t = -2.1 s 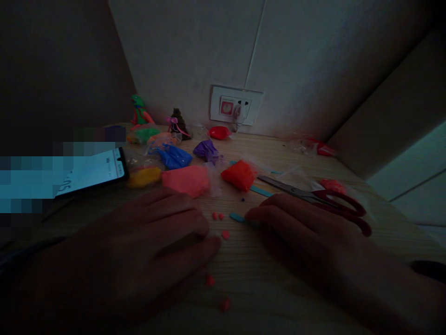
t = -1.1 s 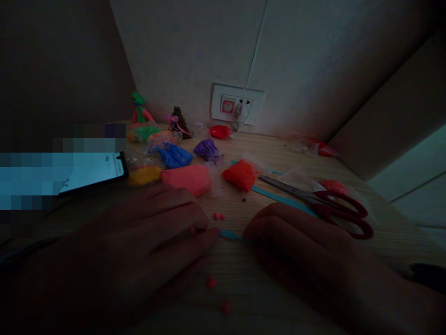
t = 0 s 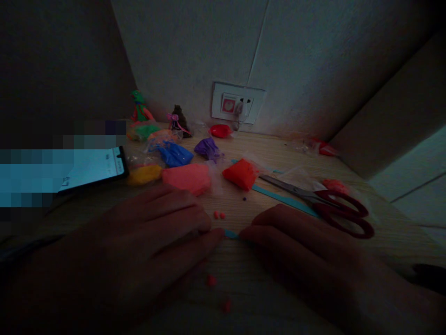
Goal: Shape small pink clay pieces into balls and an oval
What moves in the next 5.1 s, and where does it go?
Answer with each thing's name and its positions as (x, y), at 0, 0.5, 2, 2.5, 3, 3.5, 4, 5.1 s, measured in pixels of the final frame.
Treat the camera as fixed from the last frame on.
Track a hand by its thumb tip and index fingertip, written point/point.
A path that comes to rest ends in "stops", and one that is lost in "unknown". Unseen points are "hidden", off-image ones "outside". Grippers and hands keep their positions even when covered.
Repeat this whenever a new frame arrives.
left hand: (195, 242)/(215, 242) (185, 244)/(204, 252) (195, 257)/(213, 246) (193, 259)/(216, 242) (195, 257)/(215, 245) (203, 261)/(218, 247) (196, 245)/(212, 248) (199, 255)/(212, 248)
right hand: (272, 236)/(245, 261) (271, 241)/(243, 262) (271, 238)/(242, 266) (263, 232)/(255, 270) (274, 242)/(240, 260) (273, 241)/(243, 269) (266, 244)/(251, 279) (274, 241)/(238, 263)

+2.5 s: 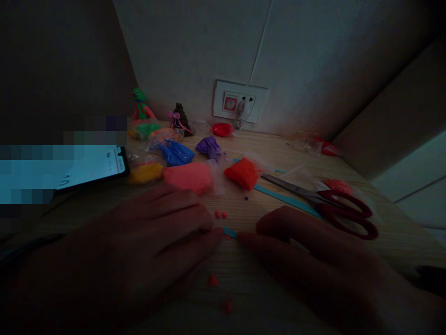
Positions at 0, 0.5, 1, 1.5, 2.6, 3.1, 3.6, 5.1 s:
left hand: (195, 259)/(217, 242) (196, 256)/(216, 244) (205, 260)/(219, 247) (197, 244)/(213, 248) (201, 255)/(213, 247) (206, 254)/(214, 249) (209, 250)/(219, 242) (202, 265)/(210, 255)
right hand: (265, 232)/(256, 270) (276, 242)/(241, 260) (275, 241)/(244, 269) (268, 244)/(252, 279) (276, 241)/(239, 263) (268, 239)/(255, 272) (275, 237)/(246, 265) (282, 241)/(253, 273)

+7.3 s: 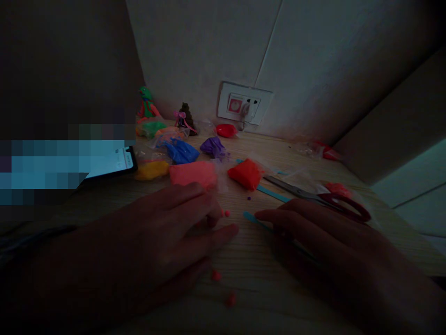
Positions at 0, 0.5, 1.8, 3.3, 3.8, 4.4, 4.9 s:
left hand: (208, 246)/(233, 230) (205, 243)/(228, 237) (207, 242)/(220, 248) (211, 246)/(227, 242) (209, 248)/(227, 241) (206, 248)/(229, 238) (217, 253)/(226, 239)
right hand: (285, 232)/(260, 245) (289, 228)/(265, 245) (288, 230)/(260, 244) (295, 232)/(260, 249) (293, 229)/(264, 248) (296, 227)/(265, 247) (285, 223)/(255, 234)

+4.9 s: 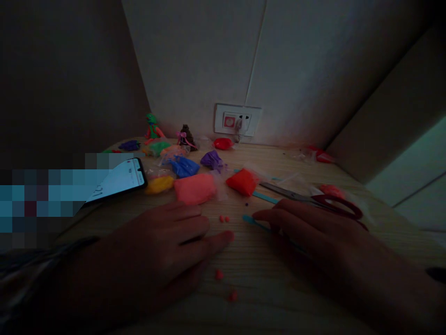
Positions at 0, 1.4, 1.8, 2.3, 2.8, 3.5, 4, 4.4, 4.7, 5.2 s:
left hand: (217, 250)/(228, 243) (206, 244)/(233, 241) (198, 244)/(231, 244) (193, 241)/(232, 242) (203, 241)/(235, 239) (204, 249)/(227, 244) (197, 244)/(226, 247) (207, 253)/(230, 246) (199, 242)/(230, 245) (203, 247)/(232, 246)
right hand: (282, 225)/(256, 237) (284, 223)/(256, 238) (281, 228)/(252, 237) (280, 228)/(259, 245) (280, 222)/(248, 224) (278, 219)/(250, 226) (280, 222)/(250, 226) stops

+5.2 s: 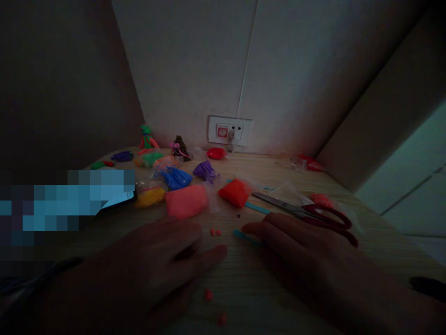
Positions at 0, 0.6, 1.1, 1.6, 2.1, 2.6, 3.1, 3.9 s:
left hand: (192, 264)/(223, 262) (193, 264)/(222, 260) (189, 262)/(219, 259) (186, 264)/(219, 262) (192, 275)/(210, 276) (197, 272)/(217, 265) (205, 278)/(218, 262) (198, 279)/(219, 260)
right hand: (271, 237)/(242, 242) (274, 236)/(242, 242) (272, 234)/(240, 240) (270, 236)/(241, 241) (272, 236)/(242, 241) (274, 235)/(244, 241) (277, 239)/(242, 245) (262, 241)/(241, 248)

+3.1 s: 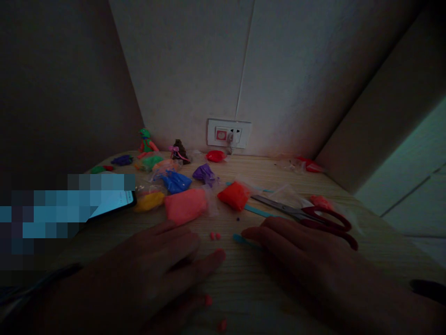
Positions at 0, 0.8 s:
right hand: (277, 243)/(243, 248) (263, 244)/(242, 251)

